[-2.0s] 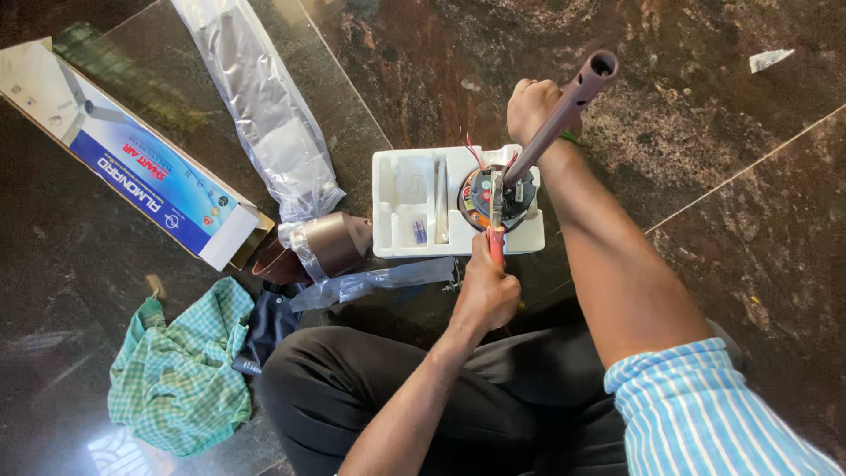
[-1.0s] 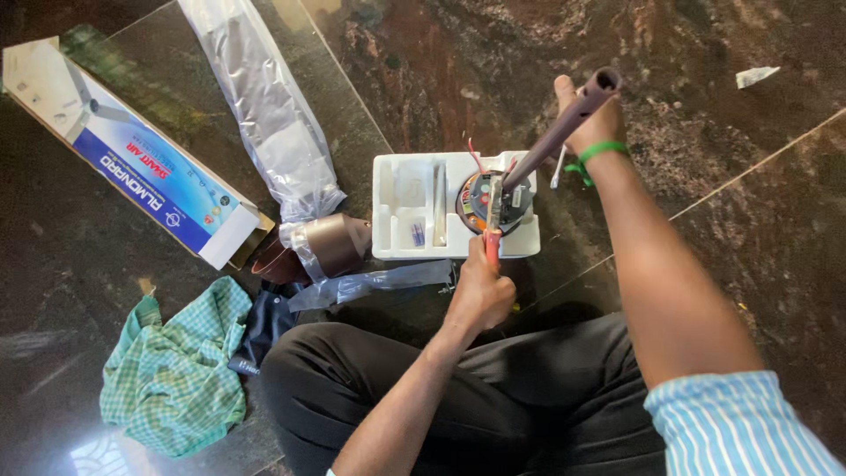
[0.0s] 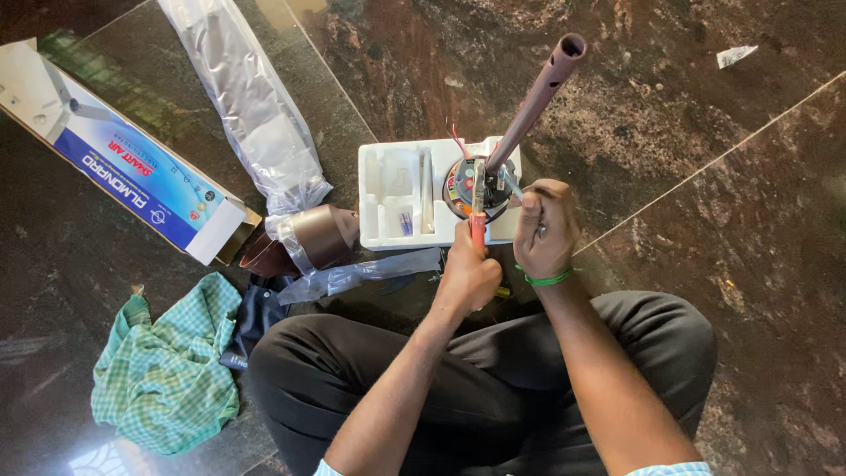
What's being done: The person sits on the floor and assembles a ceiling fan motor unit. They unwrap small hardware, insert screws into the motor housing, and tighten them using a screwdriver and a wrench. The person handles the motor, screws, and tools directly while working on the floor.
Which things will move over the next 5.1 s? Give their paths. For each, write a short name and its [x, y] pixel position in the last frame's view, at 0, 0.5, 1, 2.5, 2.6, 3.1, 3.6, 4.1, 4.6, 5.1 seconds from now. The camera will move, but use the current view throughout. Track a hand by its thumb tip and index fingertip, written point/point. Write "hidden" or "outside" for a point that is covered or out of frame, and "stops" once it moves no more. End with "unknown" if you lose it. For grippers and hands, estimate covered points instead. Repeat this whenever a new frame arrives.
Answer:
silver wrench: [520, 194] [512, 200] [510, 203] [519, 182] [518, 176] [514, 181] hidden hidden hidden [511, 160]
left hand: [485, 261]/[476, 230] [488, 260]/[475, 228] [497, 249]/[477, 229] [488, 259]/[479, 226] stops
right hand: [530, 194]/[529, 196] [519, 218]/[519, 212] [505, 220]/[509, 207] [560, 172]/[536, 207] [566, 153]/[536, 189] [491, 174]/[532, 146] [500, 148]/[514, 116] [509, 106]/[516, 123] [499, 93]/[508, 122] [547, 118]/[499, 114]

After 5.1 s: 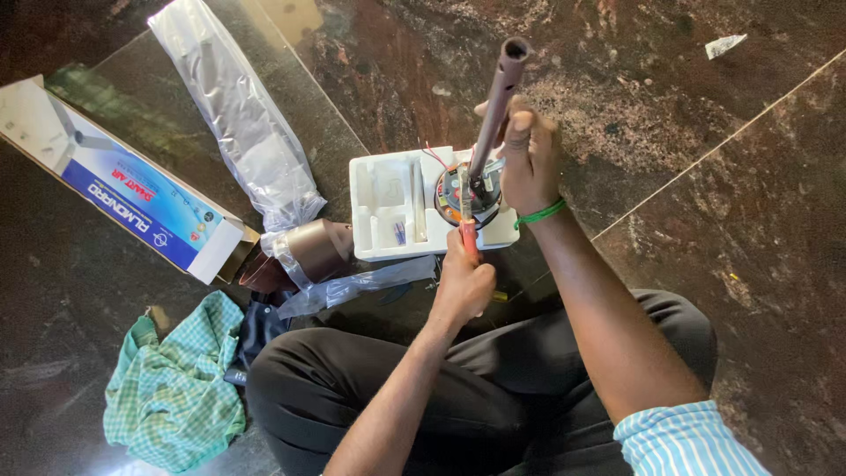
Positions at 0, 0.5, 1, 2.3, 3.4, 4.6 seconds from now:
silver wrench: [494, 165] hidden hidden hidden hidden [512, 218]
left hand: [480, 267]/[471, 239] [470, 269]/[467, 232] [478, 266]/[471, 226] [489, 245]/[475, 234] [483, 247]/[469, 233] [479, 247]/[467, 232]
right hand: [524, 122]/[483, 120] [469, 132]/[488, 145] [474, 127]/[495, 148] [518, 83]/[480, 133] [509, 116]/[503, 124] [523, 233]/[510, 232]

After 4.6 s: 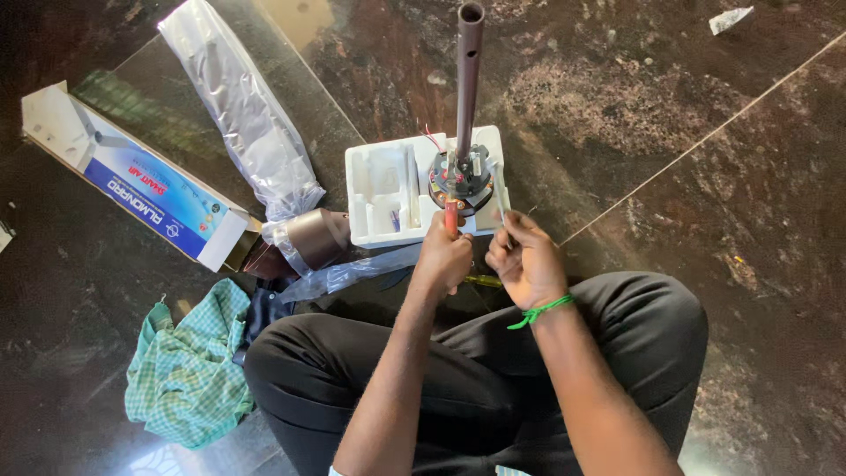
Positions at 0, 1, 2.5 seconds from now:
silver wrench: [500, 201] [489, 204] [476, 182]
right hand: [511, 216]/[499, 215] [496, 204]/[489, 212] [479, 188]/[469, 214]

